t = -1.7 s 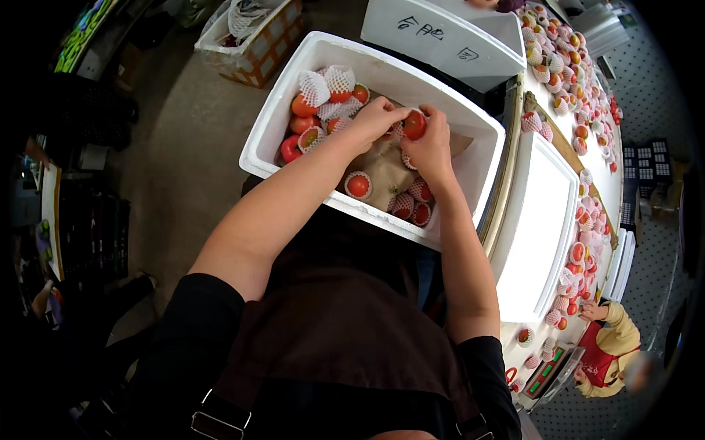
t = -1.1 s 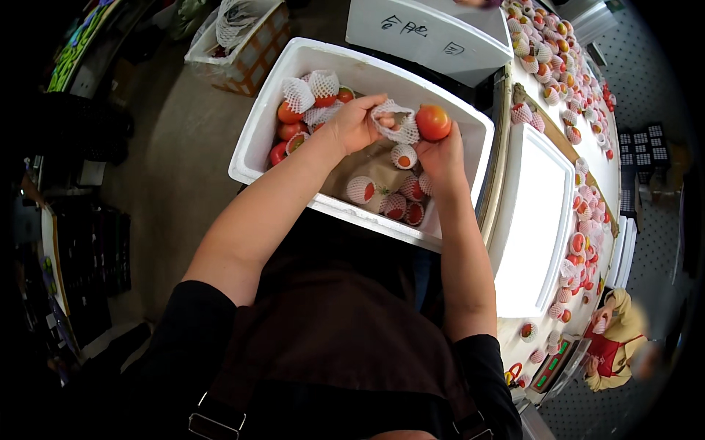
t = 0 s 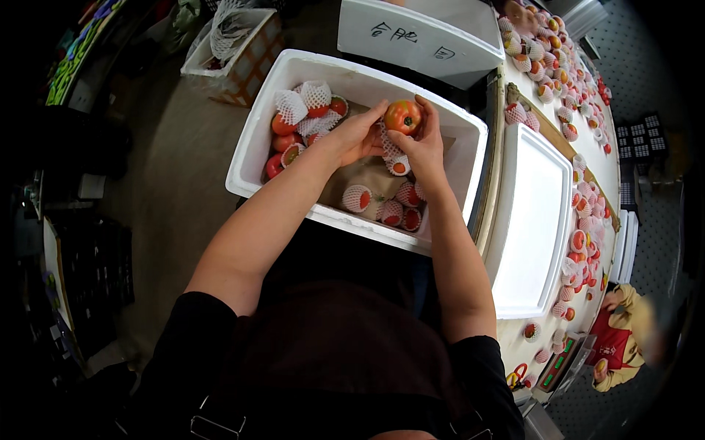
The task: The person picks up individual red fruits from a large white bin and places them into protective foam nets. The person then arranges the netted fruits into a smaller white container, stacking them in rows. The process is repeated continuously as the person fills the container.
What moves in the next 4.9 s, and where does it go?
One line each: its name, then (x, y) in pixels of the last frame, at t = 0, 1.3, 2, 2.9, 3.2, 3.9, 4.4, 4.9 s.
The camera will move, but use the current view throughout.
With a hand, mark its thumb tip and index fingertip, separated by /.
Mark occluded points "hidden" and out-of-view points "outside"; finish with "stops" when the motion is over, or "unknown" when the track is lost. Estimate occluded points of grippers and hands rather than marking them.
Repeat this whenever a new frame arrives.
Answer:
red tomato: (402, 117) (402, 130) (457, 116) hidden hidden hidden hidden hidden
white foam net: (390, 143) (399, 149) (458, 104) hidden hidden hidden hidden hidden
red tomato with green top: (317, 106) (317, 106) (317, 106) (317, 106) (312, 105) (392, 129) (397, 121) (415, 124)
white foam net: (315, 95) (315, 95) (315, 95) (315, 95) (307, 93) (387, 123) (381, 124) (370, 112)
left hand: (385, 101)/(402, 117) (398, 127)/(411, 119) (379, 104)/(394, 125) (398, 167)/(389, 170) (396, 174)/(393, 169) (390, 121)/(387, 116) (371, 130)/(369, 129) (359, 94)/(371, 95)
right hand: (391, 131)/(417, 98) (419, 118)/(408, 120) (483, 99)/(463, 97) (362, 115)/(360, 101) (315, 119)/(307, 92) (400, 116)/(390, 117) (389, 116)/(394, 112) (429, 111)/(399, 114)

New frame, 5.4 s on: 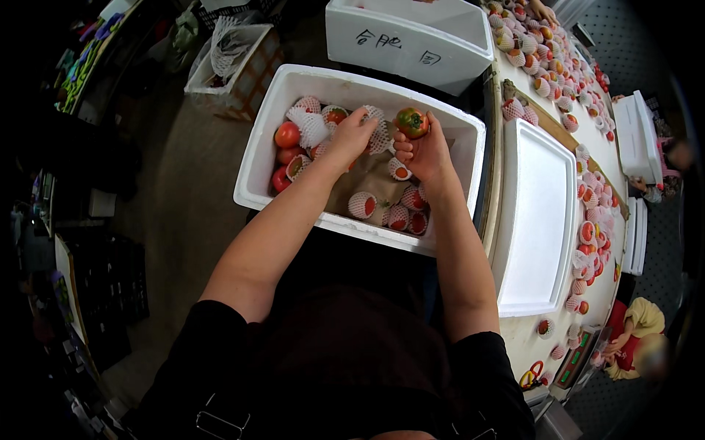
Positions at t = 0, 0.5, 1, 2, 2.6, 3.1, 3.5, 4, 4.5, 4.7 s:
red tomato with green top: (412, 122) (402, 121) (382, 114) (406, 114) (378, 121) (380, 128) (381, 125) (369, 120) stops
white foam net: (376, 130) (389, 137) (383, 143) (365, 150) (376, 126) (382, 149) (383, 122) (372, 116) (366, 114) (371, 119)
left hand: (374, 119)/(368, 111) (380, 116)/(385, 123) (366, 102)/(395, 116) (369, 141)/(371, 129) (381, 132)/(377, 105) (374, 125)/(388, 106) (380, 134)/(378, 101) (368, 122)/(365, 107) (368, 121)/(359, 107) (360, 106)/(363, 102)
right hand: (428, 113)/(398, 121) (399, 118)/(409, 109) (405, 119)/(397, 101) (411, 109)/(403, 108) (390, 117)/(386, 114) (389, 118)/(373, 125) (396, 120)/(405, 119) (377, 128)/(389, 126) (384, 124)/(389, 121) (421, 114)/(413, 118)

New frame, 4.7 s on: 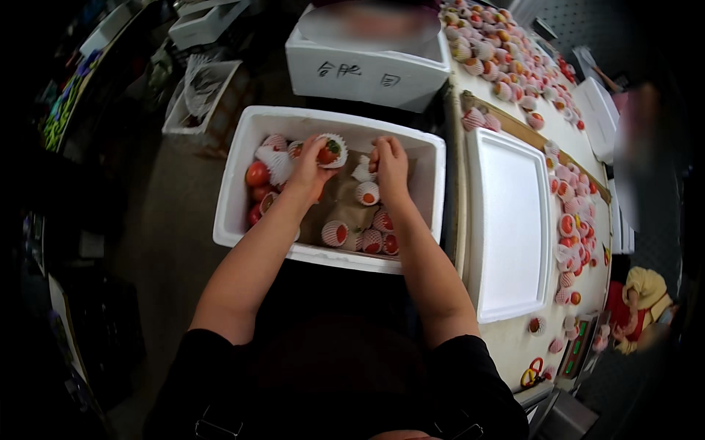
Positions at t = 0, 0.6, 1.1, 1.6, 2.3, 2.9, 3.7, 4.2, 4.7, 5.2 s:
red tomato with green top: (328, 151) (335, 156) (364, 147) (530, 114) hidden hidden hidden hidden hidden hidden
white foam net: (333, 151) (339, 157) (369, 146) (530, 111) hidden hidden hidden hidden hidden hidden
red tomato with green stem: hidden hidden (321, 191) (321, 191) (325, 173) (354, 170) (331, 159) (343, 160) (342, 168) (354, 153)
white foam net: (362, 169) (362, 169) (362, 169) (362, 169) (362, 169) (366, 174) (370, 178) (372, 162) (336, 183) (346, 167)
left hand: (321, 139)/(325, 135) (328, 143)/(332, 140) (331, 146)/(333, 146) (334, 150)/(336, 151) (329, 150)/(330, 153) (352, 146)/(370, 167) (321, 135)/(343, 147) (340, 148)/(352, 149) (343, 151)/(345, 167) (335, 151)/(346, 150)
right hand: (379, 139)/(373, 144) (338, 167)/(349, 137) (374, 138)/(370, 135) (540, 108)/(535, 109) (391, 187)/(391, 174) (362, 185)/(364, 156) (375, 181)/(367, 165) (375, 157)/(382, 156) (340, 173)/(351, 152) (363, 149)/(360, 143)

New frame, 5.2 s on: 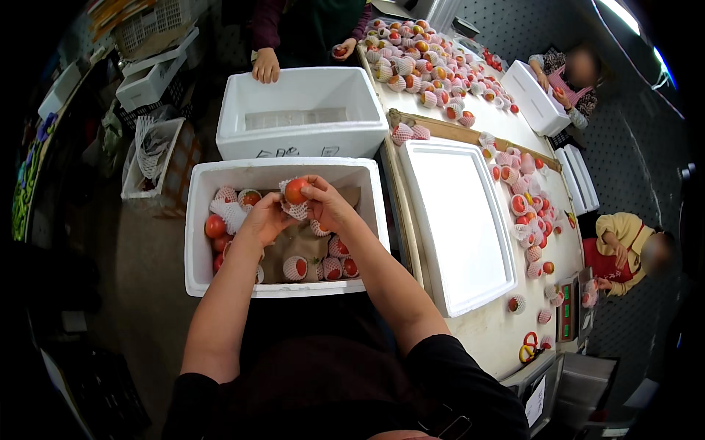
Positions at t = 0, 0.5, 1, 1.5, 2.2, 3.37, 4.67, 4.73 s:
red tomato with green stem: (296, 191) (296, 202) (291, 203) (409, 146) hidden hidden hidden hidden
white foam net: (293, 206) (294, 202) (290, 201) (408, 140) hidden hidden hidden hidden
left hand: (280, 193)/(290, 189) (291, 193)/(295, 194) (273, 184)/(295, 196) (277, 191)/(287, 197) (286, 201)/(291, 207) (303, 206)/(307, 211) (287, 196)/(289, 200) (286, 195)/(288, 199)
right hand: (304, 186)/(301, 181) (291, 207)/(299, 187) (294, 196)/(295, 187) (429, 128)/(411, 130) (375, 138)/(378, 127) (376, 235)/(377, 205) (372, 230)/(376, 201) (370, 229)/(374, 201)

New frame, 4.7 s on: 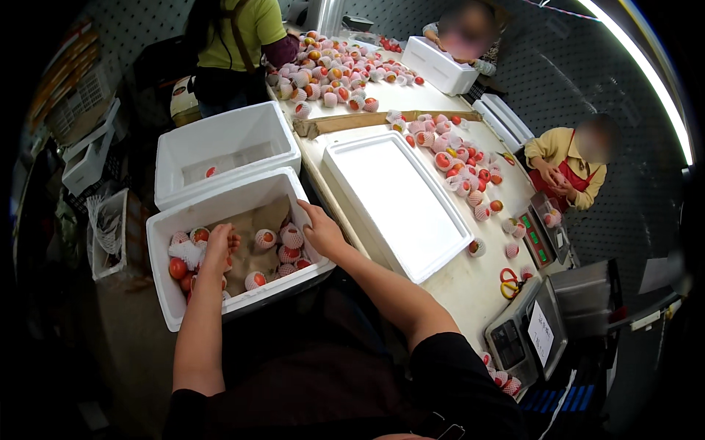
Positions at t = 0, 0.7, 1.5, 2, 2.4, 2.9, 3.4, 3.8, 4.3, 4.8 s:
red tomato: hidden (281, 240) (240, 224) (243, 222) (250, 210) (239, 217) (233, 222) (230, 231) (240, 245) (240, 243)
white foam net: hidden (281, 239) (237, 223) (223, 223) (225, 226) (244, 235) (238, 232) (233, 238) stops
left hand: (230, 224)/(233, 227) (168, 214)/(171, 214) (233, 226)/(224, 217) (212, 221)/(216, 219) (211, 215)/(218, 212) (228, 216)/(239, 215) (225, 218)/(230, 212) (223, 228)/(225, 222) (241, 246)/(237, 239) (245, 246)/(240, 245)
right hand: (307, 227)/(302, 201) (279, 228)/(270, 210) (243, 214)/(240, 225) (239, 225)/(237, 211) (255, 201)/(240, 206) (240, 223)/(233, 201) (254, 193)/(253, 184) (243, 183)/(244, 175) (240, 170)/(247, 172) (215, 181)/(211, 178)

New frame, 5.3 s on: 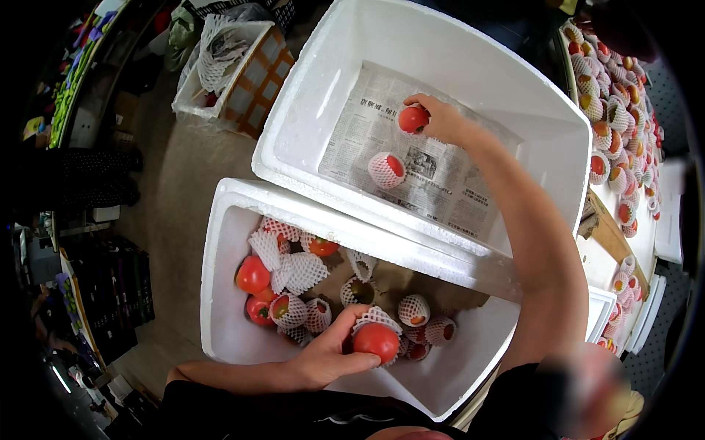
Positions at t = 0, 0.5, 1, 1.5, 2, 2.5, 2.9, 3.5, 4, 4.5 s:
red tomato: (376, 342) (378, 344) (369, 332) (364, 350) (372, 329) (453, 241) (419, 232) hidden hidden hidden
white foam net: (377, 327) (379, 329) (370, 323) (367, 345) (374, 327) (453, 237) (419, 230) hidden hidden hidden
red tomato in white foam net: (413, 120) (409, 124) (414, 143) stops
small red tomato: (316, 316) (316, 316) (316, 316) hidden hidden hidden hidden (393, 319) (422, 308) (400, 311)
white foam net: (317, 315) (317, 315) (317, 315) hidden hidden hidden hidden (394, 310) (377, 322) (383, 291)
left hand: (378, 358)/(373, 311) (379, 359)/(377, 312) (370, 345)/(364, 294) (372, 356)/(376, 286) (386, 298)/(388, 277) (296, 262)/(313, 262) (294, 244)/(307, 246) (389, 291)/(388, 281) (379, 290)/(398, 285) (382, 279)/(396, 267)
right hand: (422, 131)/(408, 104) (419, 140)/(394, 108) (404, 83)/(407, 75) (392, 304)/(377, 293) (383, 332)/(399, 319) (411, 274)/(439, 242) (310, 307)/(305, 286) (392, 309)/(407, 282) (453, 293)/(428, 269) (389, 309)/(422, 278)

